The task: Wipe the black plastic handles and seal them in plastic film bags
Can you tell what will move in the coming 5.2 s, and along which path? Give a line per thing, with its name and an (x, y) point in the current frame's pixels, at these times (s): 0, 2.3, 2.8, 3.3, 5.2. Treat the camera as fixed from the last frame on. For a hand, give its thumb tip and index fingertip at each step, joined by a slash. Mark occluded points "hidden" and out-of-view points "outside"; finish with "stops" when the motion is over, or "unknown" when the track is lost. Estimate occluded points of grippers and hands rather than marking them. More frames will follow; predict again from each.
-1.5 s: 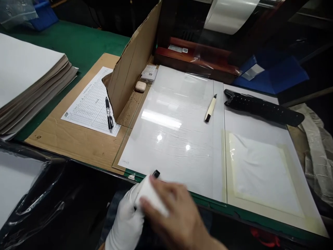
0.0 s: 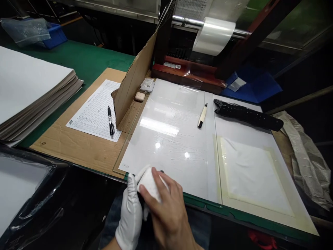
black curved plastic handle: (142, 197) hidden hidden hidden outside
white wiping sponge: (149, 185) hidden hidden (157, 174) (142, 116)

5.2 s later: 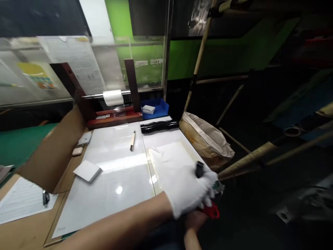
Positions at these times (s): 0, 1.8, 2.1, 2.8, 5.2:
black curved plastic handle: (199, 174) (60, 194) (92, 169) (104, 169) hidden
roll of clear plastic film: (113, 98) (117, 97) (105, 101) (112, 98) (112, 98)
left hand: (216, 172)/(218, 186) (72, 178)/(75, 191) (100, 154)/(95, 167) (101, 167)/(107, 173) unknown

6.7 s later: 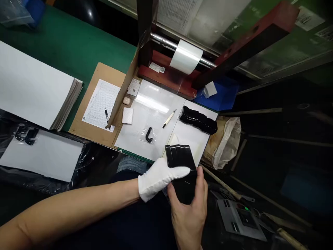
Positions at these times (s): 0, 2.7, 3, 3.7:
bunch of glossy black handles: (182, 170) (179, 132) stops
bunch of glossy black handles: hidden hidden outside (162, 168)

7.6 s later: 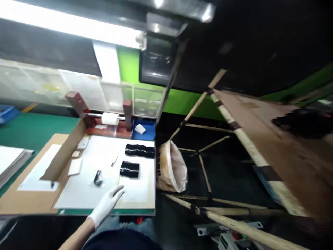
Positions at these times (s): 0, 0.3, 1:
small bunch of glossy black handles: hidden (133, 192) (70, 193)
left hand: (127, 188)/(128, 187) (97, 188)/(123, 179) (72, 179)/(86, 181)

